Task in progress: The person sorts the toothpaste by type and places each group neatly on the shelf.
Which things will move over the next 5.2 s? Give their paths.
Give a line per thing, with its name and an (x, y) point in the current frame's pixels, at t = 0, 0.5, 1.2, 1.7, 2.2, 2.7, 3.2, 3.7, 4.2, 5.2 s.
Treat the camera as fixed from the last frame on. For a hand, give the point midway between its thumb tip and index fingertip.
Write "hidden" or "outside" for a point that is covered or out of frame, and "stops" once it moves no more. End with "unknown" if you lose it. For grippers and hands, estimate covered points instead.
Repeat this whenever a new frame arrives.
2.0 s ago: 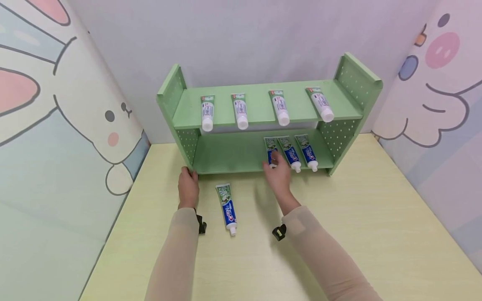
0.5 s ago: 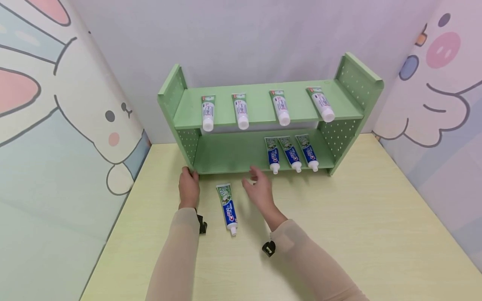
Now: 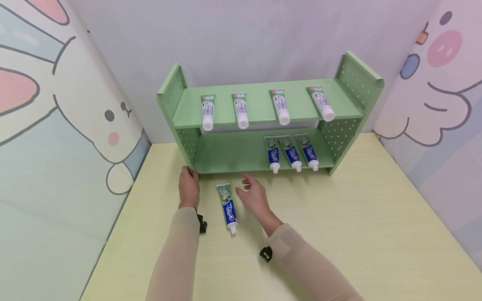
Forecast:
right hand: (239, 183) (235, 191) (231, 200) (230, 207) (229, 214) stops

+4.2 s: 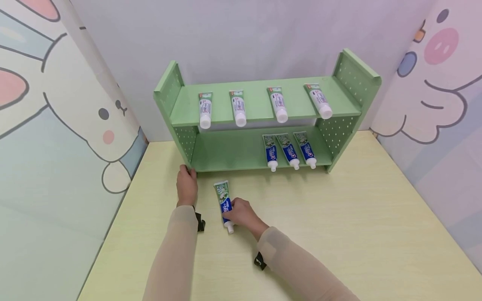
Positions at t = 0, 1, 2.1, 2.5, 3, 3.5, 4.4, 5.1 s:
blue and green toothpaste tube: (225, 206) (226, 206) (227, 206) (227, 205) (226, 203) (226, 200) (232, 192) (237, 180)
right hand: (226, 215) (227, 214) (228, 213) (229, 212) (228, 210) (228, 207) (232, 196) (238, 184)

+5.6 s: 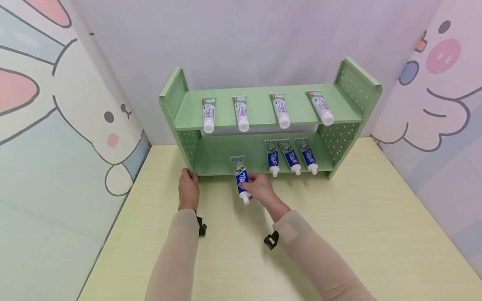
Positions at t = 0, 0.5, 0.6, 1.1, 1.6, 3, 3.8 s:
blue and green toothpaste tube: (242, 178) (247, 172) (248, 171) (249, 166) (250, 162) (251, 158) (251, 157)
right hand: (243, 181) (249, 174) (249, 173) (251, 168) (250, 164) stops

